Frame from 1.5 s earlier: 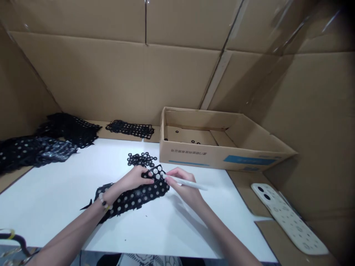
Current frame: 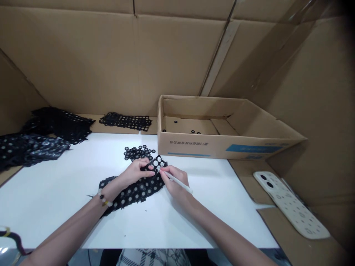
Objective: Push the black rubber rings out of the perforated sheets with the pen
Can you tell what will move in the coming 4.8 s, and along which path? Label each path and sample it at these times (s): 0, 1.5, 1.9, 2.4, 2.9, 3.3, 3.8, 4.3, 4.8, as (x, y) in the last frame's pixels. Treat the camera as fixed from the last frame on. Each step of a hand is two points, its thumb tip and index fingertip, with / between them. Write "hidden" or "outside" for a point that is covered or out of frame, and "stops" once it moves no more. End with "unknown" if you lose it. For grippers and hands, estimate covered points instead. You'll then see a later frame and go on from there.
white pen: (176, 180) (175, 175) (176, 176) (187, 182) (182, 178) (182, 174) (178, 176) (176, 177) (176, 181)
left hand: (156, 172)/(152, 173) (132, 151)/(132, 155) (140, 154)/(137, 148) (153, 171)/(146, 174) (155, 173)/(152, 177) (156, 173)/(155, 177) (156, 172)/(155, 174) (158, 174)/(155, 175) (152, 168)/(149, 165)

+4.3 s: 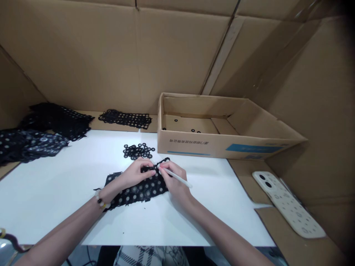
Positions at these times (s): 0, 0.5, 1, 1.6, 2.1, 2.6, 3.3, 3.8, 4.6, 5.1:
black perforated rubber sheet: (138, 189) (137, 184) (139, 183) (142, 182) (142, 181) (143, 186) (141, 189) (145, 184) (139, 186) (142, 185)
white pen: (175, 176) (175, 179) (176, 175) (177, 182) (164, 185) (175, 180) (168, 187) (177, 166) (165, 162) (163, 168)
left hand: (157, 172)/(155, 173) (152, 166)/(148, 163) (153, 168)/(150, 175) (154, 167)/(147, 175) (156, 178)/(152, 179) (157, 169)/(154, 176) (155, 171)/(155, 178) (152, 169)/(154, 169) (150, 174)/(149, 173) (145, 161)/(149, 159)
right hand: (162, 168)/(161, 172) (160, 169)/(160, 172) (164, 166)/(165, 172) (174, 167)/(163, 162) (161, 174)/(161, 180) (162, 173)/(163, 172) (157, 180)/(158, 183) (169, 164)/(169, 165) (160, 167)/(160, 168) (163, 170)/(162, 172)

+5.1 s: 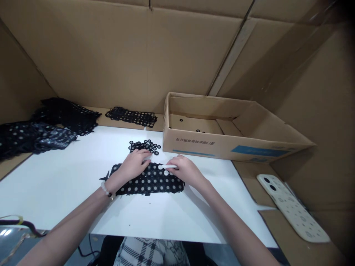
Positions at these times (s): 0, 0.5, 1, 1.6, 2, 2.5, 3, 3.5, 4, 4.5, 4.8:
black perforated rubber sheet: (147, 181) (146, 184) (143, 181) (140, 180) (141, 179) (142, 178) (141, 176) (141, 175) (142, 174) (143, 172) (144, 170)
white pen: (168, 166) (182, 169) (185, 170) (184, 175) (184, 173) (180, 176) (179, 175) (179, 175) (178, 174) (179, 179) (180, 173)
left hand: (151, 159)/(154, 156) (161, 178)/(158, 175) (158, 173)/(156, 173) (158, 168)/(155, 167) (158, 166)/(154, 167) (160, 168)/(156, 167) (156, 165)/(154, 157) (156, 167)/(152, 169) (154, 164)/(151, 169) (155, 163)/(152, 169) (156, 160)/(154, 168)
right hand: (169, 168)/(167, 170) (178, 158)/(169, 156) (171, 164)/(167, 172) (167, 169)/(165, 168) (167, 168)/(166, 168) (167, 167)/(163, 169) (165, 165)/(165, 167) (165, 166)/(165, 169) (166, 165)/(166, 169) (165, 168)/(163, 171) (168, 165)/(167, 168)

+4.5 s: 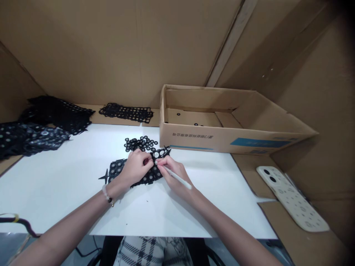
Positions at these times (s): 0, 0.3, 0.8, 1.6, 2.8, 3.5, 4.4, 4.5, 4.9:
black perforated rubber sheet: (139, 170) (139, 168) (142, 164) (141, 165) (141, 174) (139, 228) (135, 176) (135, 177) (144, 179)
white pen: (175, 176) (177, 169) (181, 168) (205, 174) (161, 201) (132, 187) (155, 158) (153, 158) (161, 160)
left hand: (151, 160)/(148, 167) (152, 157)/(151, 165) (151, 159)/(151, 163) (153, 162)/(151, 169) (131, 137)/(133, 139) (124, 132)/(129, 132) (119, 161)/(126, 149) (130, 165)/(137, 147) (150, 170)/(147, 169)
right hand: (160, 165)/(159, 168) (164, 161)/(163, 164) (164, 159)/(164, 162) (186, 158)/(172, 151) (167, 186)/(161, 196) (131, 195)/(148, 205) (153, 164)/(155, 167) (152, 164)/(156, 167) (160, 162)/(162, 164)

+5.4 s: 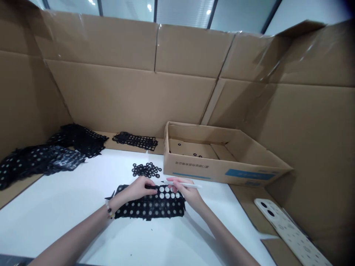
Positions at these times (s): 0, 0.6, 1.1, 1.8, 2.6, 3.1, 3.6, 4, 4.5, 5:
white pen: (182, 184) (180, 195) (181, 194) (176, 202) (174, 200) (172, 205) (170, 203) (163, 189) (159, 186) (162, 186)
left hand: (158, 192)/(155, 194) (157, 191)/(157, 193) (158, 191)/(157, 191) (160, 191)/(157, 193) (155, 191)/(156, 190) (156, 188)/(154, 191) (153, 188)/(150, 194) (153, 186)/(151, 194) (155, 186)/(154, 191) (153, 181)/(152, 188)
right hand: (173, 180)/(167, 182) (167, 192)/(163, 191) (167, 190)/(165, 190) (164, 192)/(160, 194) (163, 190)/(161, 193) (161, 193)/(159, 194) (161, 192)/(158, 195) (168, 186)/(158, 181) (161, 188)/(161, 191) (163, 185)/(160, 187)

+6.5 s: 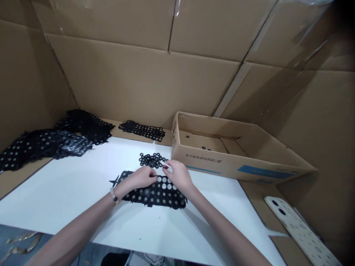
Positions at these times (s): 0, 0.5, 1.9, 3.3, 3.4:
black perforated rubber sheet: (151, 192) (150, 193) (155, 187) (154, 183) (155, 183)
white pen: (168, 167) (179, 172) (190, 189) (182, 198) (182, 199)
left hand: (157, 177)/(154, 183) (160, 193)/(157, 187) (165, 181)/(163, 181) (159, 176)/(158, 171) (160, 177)/(156, 179)
right hand: (165, 169)/(164, 168) (177, 170)/(170, 169) (176, 182)/(173, 184) (171, 182)/(168, 183) (172, 184)/(168, 184)

